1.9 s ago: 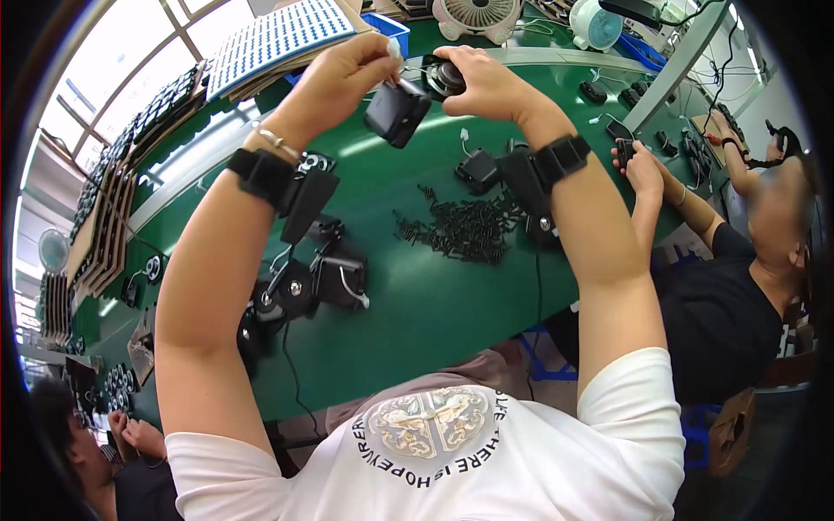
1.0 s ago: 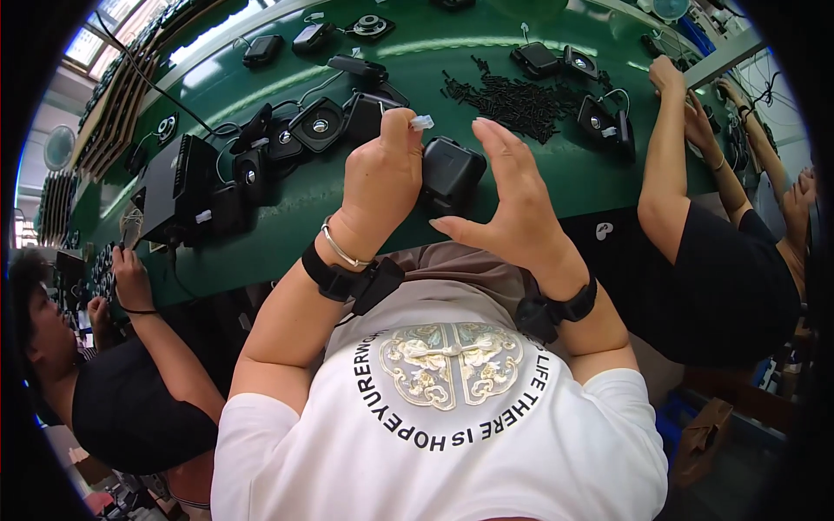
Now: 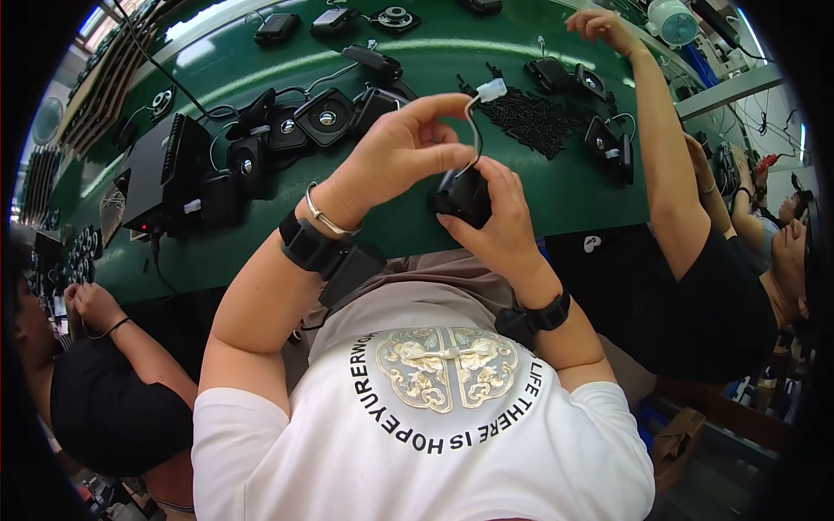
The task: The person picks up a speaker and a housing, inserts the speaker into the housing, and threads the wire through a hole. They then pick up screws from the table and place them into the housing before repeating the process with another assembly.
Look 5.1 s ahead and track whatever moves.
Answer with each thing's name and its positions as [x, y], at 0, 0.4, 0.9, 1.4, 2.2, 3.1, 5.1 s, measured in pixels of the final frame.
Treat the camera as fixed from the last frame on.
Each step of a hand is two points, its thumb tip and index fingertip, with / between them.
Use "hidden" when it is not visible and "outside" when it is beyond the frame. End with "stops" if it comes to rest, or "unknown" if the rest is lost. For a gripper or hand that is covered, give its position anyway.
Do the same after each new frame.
black plastic housing with wire: [463, 195] [464, 201] [461, 207] [465, 210] [445, 195] hidden hidden
left hand: [463, 128]/[470, 118] [445, 196]/[462, 163] [435, 217]/[490, 145] [441, 223]/[484, 158] [436, 229]/[456, 183] unknown
right hand: [450, 216]/[473, 158] [452, 220]/[471, 162] [459, 232]/[475, 171] [461, 240]/[475, 181] [499, 143]/[497, 117] [445, 128]/[447, 120] [440, 223]/[445, 214]

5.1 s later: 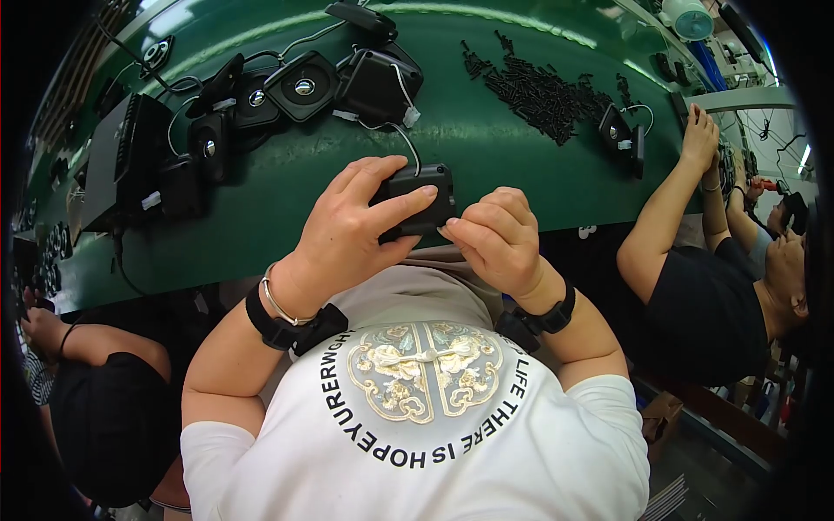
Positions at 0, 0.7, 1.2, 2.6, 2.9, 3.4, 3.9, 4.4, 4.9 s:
black plastic housing with wire: hidden [420, 208] hidden [413, 211] [415, 208] [411, 208] [405, 197] [416, 209] outside
right hand: [446, 232]/[454, 226] [470, 37]/[480, 33] [461, 37]/[465, 30] [393, 161]/[395, 139] [473, 65]/[474, 50] [451, 87]/[462, 76] [394, 246]/[391, 244] [449, 251]/[451, 246] [611, 19]/[615, 7]

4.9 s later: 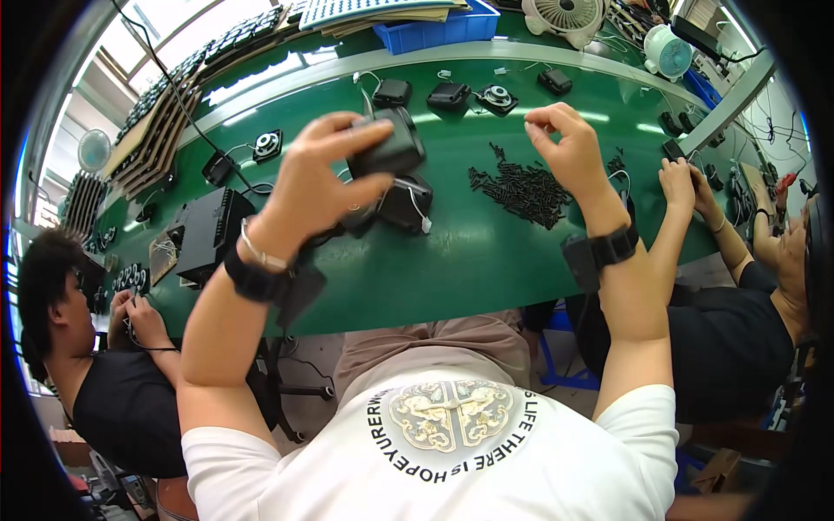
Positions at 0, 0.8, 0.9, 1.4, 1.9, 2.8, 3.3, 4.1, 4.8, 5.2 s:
black plastic housing with wire: [386, 143] [349, 94] [352, 94] [366, 105] stops
black plastic housing with wire: [448, 96] [448, 96] [448, 96] [460, 101] [463, 92] [443, 268] [470, 248] [476, 264] [486, 270] [489, 274]
speaker on square black faceplate: [496, 98] [503, 84] [504, 85] [513, 89] [520, 92] [479, 268] hidden hidden hidden hidden
left hand: [380, 185]/[385, 130] [349, 105]/[346, 84] [352, 99]/[350, 84] [479, 76]/[466, 67] [465, 76]/[460, 71] [439, 245]/[443, 249] [455, 233]/[461, 235] [476, 234]/[475, 239] [463, 295]/[478, 217] [465, 300]/[482, 225]
right hand: [530, 127]/[530, 117] [525, 97]/[490, 74] [527, 100]/[495, 76] [521, 105]/[518, 83] [519, 116]/[526, 83] [472, 304]/[489, 244] [461, 278]/[485, 222] [464, 283]/[483, 236] [486, 297]/[485, 245] [487, 304]/[483, 253]

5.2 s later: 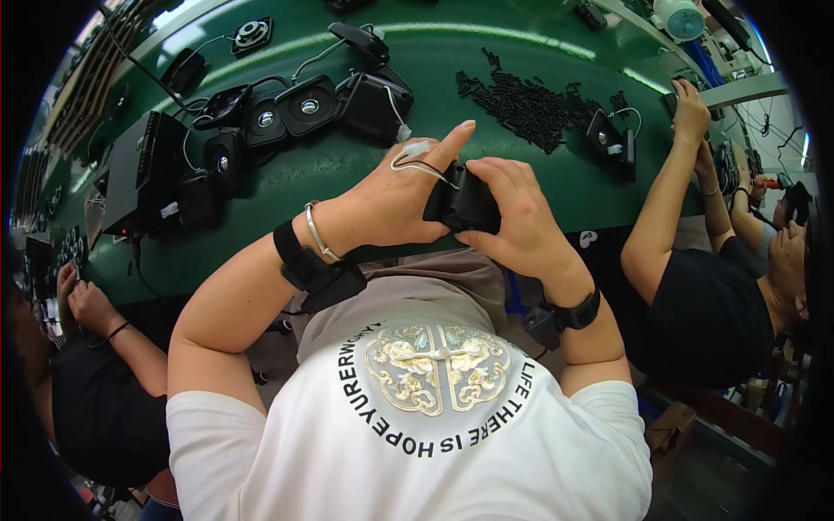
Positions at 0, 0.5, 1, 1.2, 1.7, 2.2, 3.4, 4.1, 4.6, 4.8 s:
black plastic housing with wire: [467, 199] [432, 177] [425, 187] [429, 190] [414, 189] [408, 190] hidden hidden [408, 191] [411, 193]
left hand: [440, 228]/[471, 126] [427, 214]/[444, 171] [420, 224]/[445, 176] [425, 225]/[450, 178] [411, 223]/[434, 180] [405, 223]/[425, 180] unknown
right hand: [469, 234]/[469, 165] [429, 205]/[452, 144] [493, 108]/[494, 95] [489, 91]/[493, 88] [485, 92]/[485, 88] [415, 153]/[421, 155] [441, 206]/[440, 202] [430, 209]/[438, 198] [466, 66]/[470, 59] [454, 72]/[457, 67]

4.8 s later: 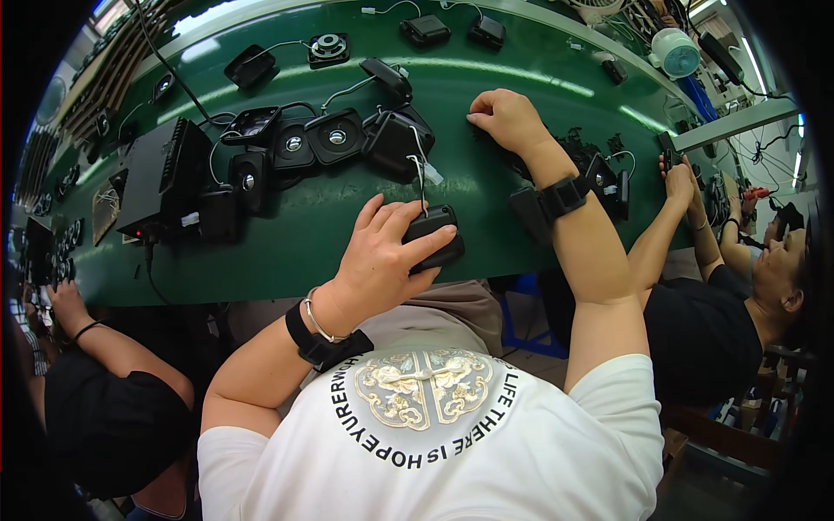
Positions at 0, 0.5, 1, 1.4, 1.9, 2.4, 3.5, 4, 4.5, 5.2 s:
black plastic housing with wire: [431, 237] [428, 235] [429, 239] [431, 234] [431, 236] [426, 234] [441, 89] outside [343, 14] [358, 14]
black plastic housing with wire: [250, 66] [250, 66] [250, 66] [250, 66] [250, 66] [250, 66] [250, 66] hidden hidden [301, 45]
left hand: [426, 270]/[450, 233] [416, 270]/[438, 236] [421, 274]/[434, 246] [423, 269]/[448, 233] [424, 269]/[449, 233] [414, 272]/[437, 239] [476, 113]/[514, 52] outside [363, 1]/outside [310, 23]/[328, 5]
right hand: [473, 117]/[475, 112] [441, 180]/[445, 175] [411, 221]/[410, 217] [495, 140]/[498, 128] [487, 139]/[489, 132] [439, 256]/[441, 252] [552, 157]/[562, 155] [550, 161]/[562, 159] [550, 160]/[562, 157] [422, 30]/outside

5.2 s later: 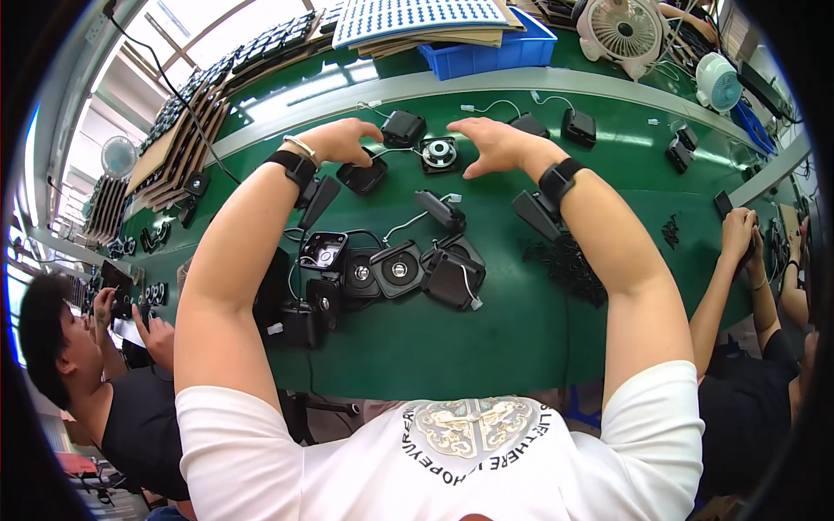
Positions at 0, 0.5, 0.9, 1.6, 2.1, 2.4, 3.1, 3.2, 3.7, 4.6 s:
black plastic housing with wire: [362, 173] [379, 156] [435, 294] [462, 350] [500, 323] [492, 332] [499, 350] [501, 347] [511, 346] [517, 352]
speaker on square black faceplate: [439, 154] [444, 142] [522, 300] hidden hidden hidden hidden hidden hidden hidden
left hand: [365, 167]/[378, 139] [372, 189]/[380, 135] [492, 408]/[524, 294] [506, 384]/[511, 356] [548, 417]/[555, 376] [538, 378]/[538, 363] [487, 365]/[485, 360] [479, 368]/[476, 366] [434, 355]/[456, 355] [482, 379]/[518, 335]
right hand: [468, 169]/[450, 129] [451, 168]/[444, 124] [560, 360]/[586, 311] [520, 408]/[544, 372] [562, 391]/[556, 362] [566, 384]/[549, 357] [483, 400]/[495, 359] [479, 397]/[490, 356] [492, 384]/[500, 338] [500, 391]/[508, 346]

